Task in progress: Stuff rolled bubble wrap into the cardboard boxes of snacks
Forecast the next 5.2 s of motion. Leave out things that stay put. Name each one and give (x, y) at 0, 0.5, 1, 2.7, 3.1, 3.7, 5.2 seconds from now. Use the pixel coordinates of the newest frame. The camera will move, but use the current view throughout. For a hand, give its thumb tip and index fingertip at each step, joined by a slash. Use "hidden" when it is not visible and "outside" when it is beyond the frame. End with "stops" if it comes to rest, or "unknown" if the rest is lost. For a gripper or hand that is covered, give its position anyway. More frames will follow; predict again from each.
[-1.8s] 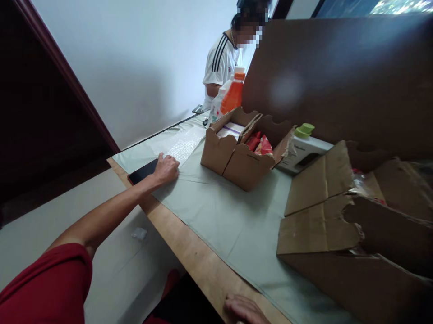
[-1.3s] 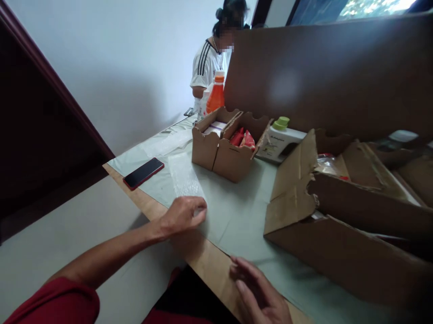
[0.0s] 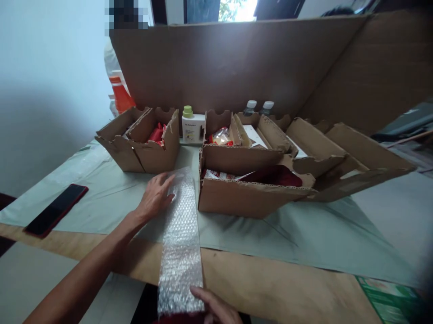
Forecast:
bubble wrap strip: (181, 241) (173, 211) (176, 203) (172, 245) (216, 267) hidden (181, 134)
cardboard box with maroon and white packets: (252, 184) (252, 184) (252, 184) (252, 184) (252, 184) (248, 190) (189, 199)
left hand: (169, 191)/(174, 176) (159, 236)/(168, 223) (165, 213)/(165, 192) (168, 237)/(165, 219) (206, 222)/(202, 188) (214, 208)/(225, 206) (166, 224)/(154, 206)

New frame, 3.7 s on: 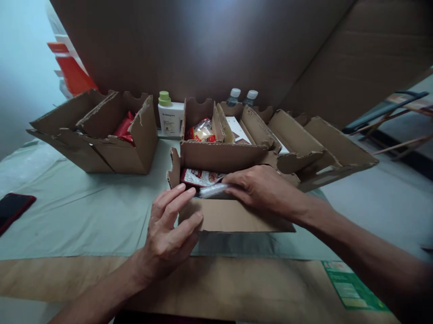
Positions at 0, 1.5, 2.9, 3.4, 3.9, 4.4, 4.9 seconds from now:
cardboard box with maroon and white packets: (230, 191) (161, 213) (167, 185) (162, 165) (164, 138) (155, 127) (155, 127)
cardboard box with red snack bags: (125, 135) (125, 135) (125, 135) (125, 135) (125, 135) (125, 135) (109, 154)
left hand: (191, 218)/(203, 217) (133, 243)/(121, 217) unknown

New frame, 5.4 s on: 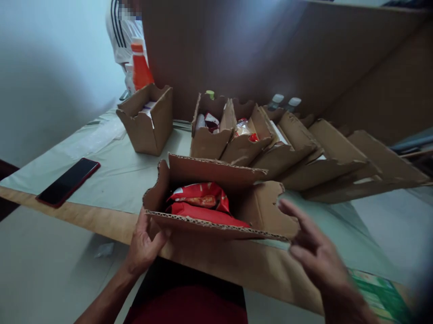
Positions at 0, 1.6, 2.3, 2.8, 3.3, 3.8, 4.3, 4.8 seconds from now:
cardboard box with red snack bags: (210, 205) (243, 168) stops
bubble wrap strip: (98, 137) (98, 137) (106, 130) (101, 127) (110, 200) (199, 221) (232, 221) (223, 219)
left hand: (167, 223)/(156, 199) (104, 141)/(99, 142) (107, 141)/(102, 138) (93, 133)/(90, 131) (126, 198)/(121, 201) (213, 263)/(215, 241) (200, 229)/(210, 222) (201, 225)/(206, 222)

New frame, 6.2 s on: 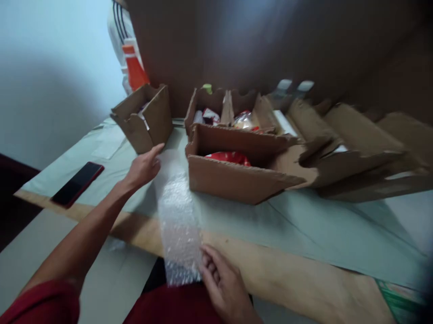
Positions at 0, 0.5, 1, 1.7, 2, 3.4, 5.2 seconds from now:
bubble wrap strip: (177, 216) (178, 215) (177, 194) (182, 202) (180, 200) (193, 218) hidden
left hand: (158, 162)/(163, 145) (151, 273)/(167, 249) (153, 215)/(152, 200) (153, 225)/(156, 215) (156, 224)/(157, 211) (155, 230)/(156, 219) (207, 181)/(218, 180)
right hand: (204, 266)/(194, 248) (190, 248)/(184, 250) (189, 240)/(176, 232) (179, 223)/(174, 217) (179, 226)/(170, 220) (184, 221)/(180, 210) unknown

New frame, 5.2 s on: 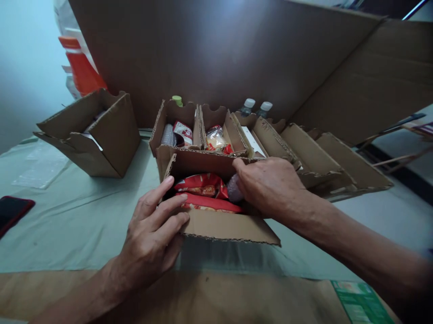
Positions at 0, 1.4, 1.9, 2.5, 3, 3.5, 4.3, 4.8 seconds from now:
cardboard box with red snack bags: (216, 198) (169, 262) (151, 242) (119, 234) (89, 220) (109, 222) (126, 138) (126, 138)
left hand: (177, 220)/(190, 220) (123, 301)/(106, 261) (111, 236)/(92, 199) (115, 281)/(116, 277) (102, 264)/(101, 258) (117, 262)/(118, 260) (122, 184)/(121, 185) (137, 185)/(138, 172)

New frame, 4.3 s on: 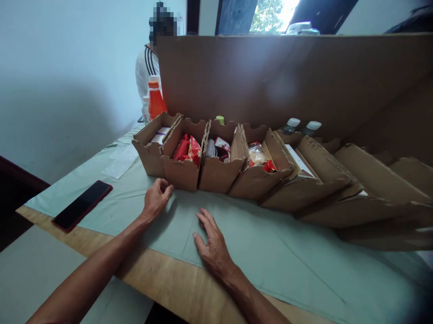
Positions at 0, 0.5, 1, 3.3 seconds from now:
cardboard box with white and purple packs: (156, 143) (156, 143) (158, 143) (260, 203)
left hand: (172, 185)/(170, 186) (181, 188)/(183, 178) (147, 149)/(148, 149) (132, 164)/(127, 161)
right hand: (197, 233)/(194, 213) (198, 233)/(190, 220) (198, 233)/(190, 224) unknown

